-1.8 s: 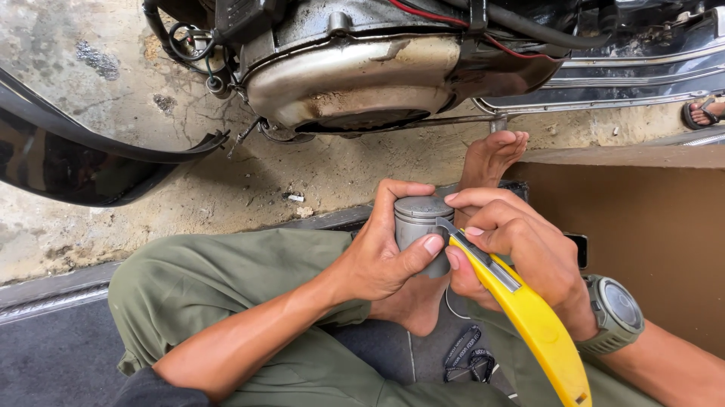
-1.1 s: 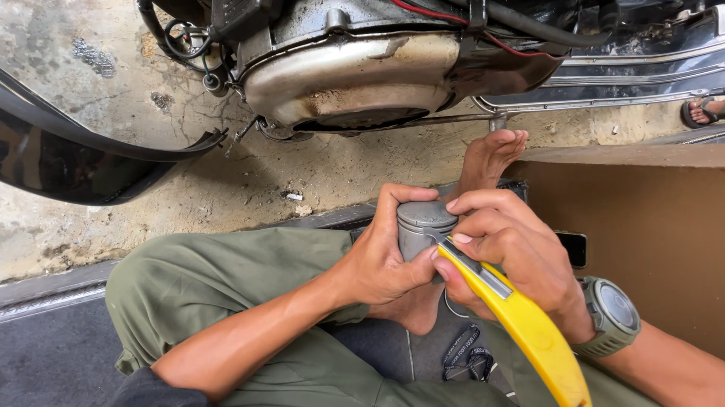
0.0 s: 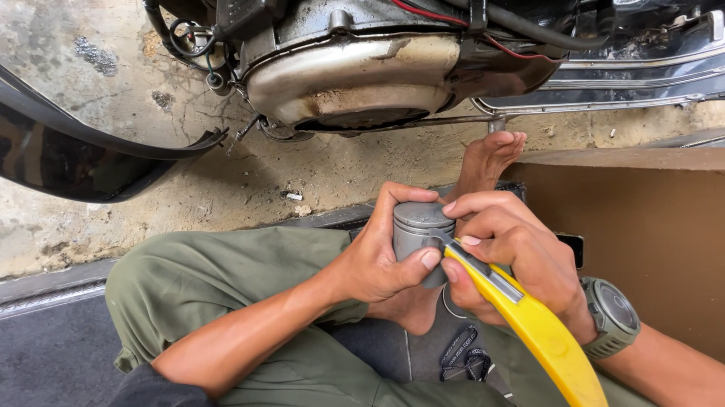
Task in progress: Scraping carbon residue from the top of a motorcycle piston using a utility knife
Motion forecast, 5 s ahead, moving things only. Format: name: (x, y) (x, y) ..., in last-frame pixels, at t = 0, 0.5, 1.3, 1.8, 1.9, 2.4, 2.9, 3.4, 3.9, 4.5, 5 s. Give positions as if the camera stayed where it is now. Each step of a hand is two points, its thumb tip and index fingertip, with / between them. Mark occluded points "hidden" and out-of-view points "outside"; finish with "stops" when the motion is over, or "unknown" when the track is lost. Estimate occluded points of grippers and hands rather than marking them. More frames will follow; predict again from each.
yellow utility knife: (532, 317) (529, 319) (542, 319) (535, 322) (541, 322) (546, 322) (546, 317) (552, 315) (551, 305) (550, 312) (536, 315)
left hand: (430, 260)/(427, 196) (433, 262)/(427, 196) (427, 262)/(425, 200) (430, 263)/(428, 201) (429, 264)/(428, 201) (427, 262)/(426, 200) (435, 274)/(426, 200) (435, 267)/(428, 199) stops
right hand: (446, 262)/(480, 256) (441, 266)/(474, 260) (451, 260)/(485, 258) (444, 265)/(478, 260) (451, 267)/(487, 263) (454, 263)/(492, 262) (450, 265)/(487, 258) (458, 264)/(493, 253) (459, 264)/(477, 241) (458, 261)/(479, 247) (448, 261)/(471, 246)

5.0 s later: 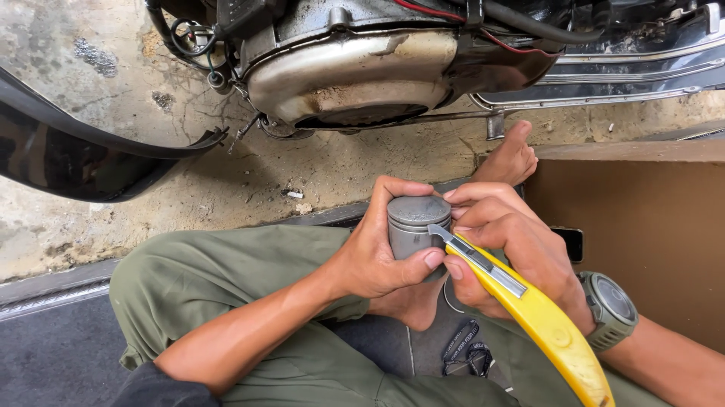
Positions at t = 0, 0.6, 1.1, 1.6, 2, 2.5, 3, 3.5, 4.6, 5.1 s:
gray metal piston: (418, 233) (420, 233) (420, 236) (420, 240) (421, 240) (416, 244) (415, 250) (419, 248) (419, 234) (419, 230)
yellow utility knife: (534, 309) (532, 310) (552, 309) (553, 315) (555, 313) (566, 312) (562, 301) (556, 296) (520, 300) (506, 301)
left hand: (435, 258)/(423, 192) (436, 258)/(423, 191) (434, 262)/(429, 194) (434, 270)/(428, 196) (431, 268)/(429, 196) (423, 271)/(426, 202) (413, 271)/(430, 208) (422, 272)/(431, 206) (432, 255)/(426, 194) (434, 256)/(420, 192)
right hand: (446, 257)/(469, 242) (445, 255)/(466, 240) (458, 255)/(476, 244) (458, 265)/(477, 249) (461, 263)/(486, 250) (480, 267)/(498, 251) (484, 278)/(496, 260) (471, 271)/(487, 257) (442, 254)/(465, 240) (431, 255)/(453, 240)

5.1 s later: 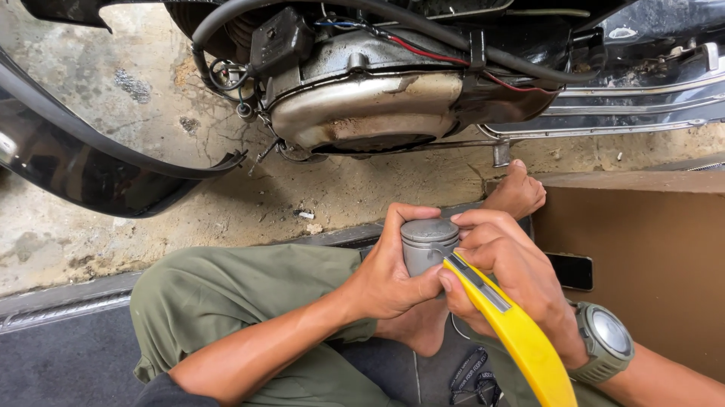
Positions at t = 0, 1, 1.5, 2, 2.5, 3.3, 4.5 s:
gray metal piston: (429, 251) (426, 252) (427, 250) (429, 250) (422, 265) (428, 255) (427, 252)
yellow utility knife: (513, 322) (519, 327) (513, 328) (528, 329) (568, 308) (554, 306) (542, 315)
left hand: (444, 276)/(430, 214) (444, 277)/(430, 214) (444, 280)/(429, 214) (447, 280)/(431, 212) (431, 289)/(435, 221) (438, 277)/(435, 215) (439, 274)/(431, 212)
right hand: (441, 275)/(462, 262) (444, 269)/(472, 265) (440, 280)/(463, 269) (445, 278)/(465, 265) (496, 286)/(503, 260) (469, 271)/(485, 257) (458, 269)/(477, 262)

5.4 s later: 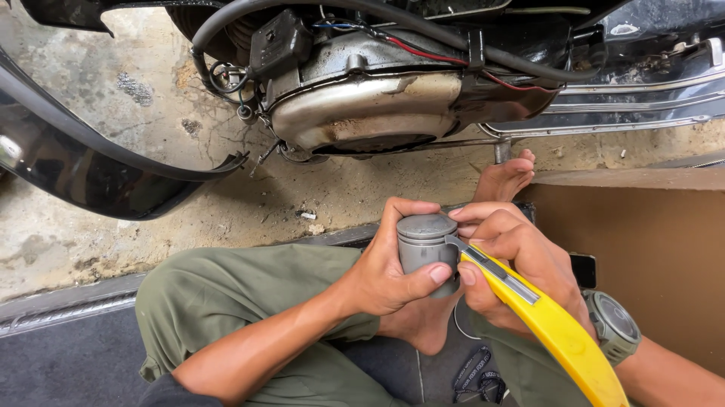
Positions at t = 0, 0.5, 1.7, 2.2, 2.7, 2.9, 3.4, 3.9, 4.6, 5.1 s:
gray metal piston: (428, 252) (428, 253) (425, 264) (425, 260) (428, 256) (430, 257) (455, 316) (498, 404) (467, 362) (485, 355)
yellow utility knife: (547, 317) (541, 319) (586, 313) (566, 306) (568, 288) (569, 283) (692, 347) (723, 397) outside outside
left hand: (440, 274)/(431, 210) (443, 278)/(431, 213) (430, 290)/(438, 225) (428, 276)/(437, 218) (429, 261)/(435, 212) (432, 264)/(435, 212) (458, 336)/(466, 263) outside/(510, 330) (440, 375)/(462, 286) (522, 396)/(495, 301)
right hand: (459, 268)/(481, 258) (455, 272)/(475, 260) (504, 284)/(507, 256) (478, 282)/(488, 260) (470, 259)/(484, 247) (468, 263)/(476, 249) (575, 313)/(562, 293) (602, 344)/(623, 319) (604, 400)/(636, 398) outside

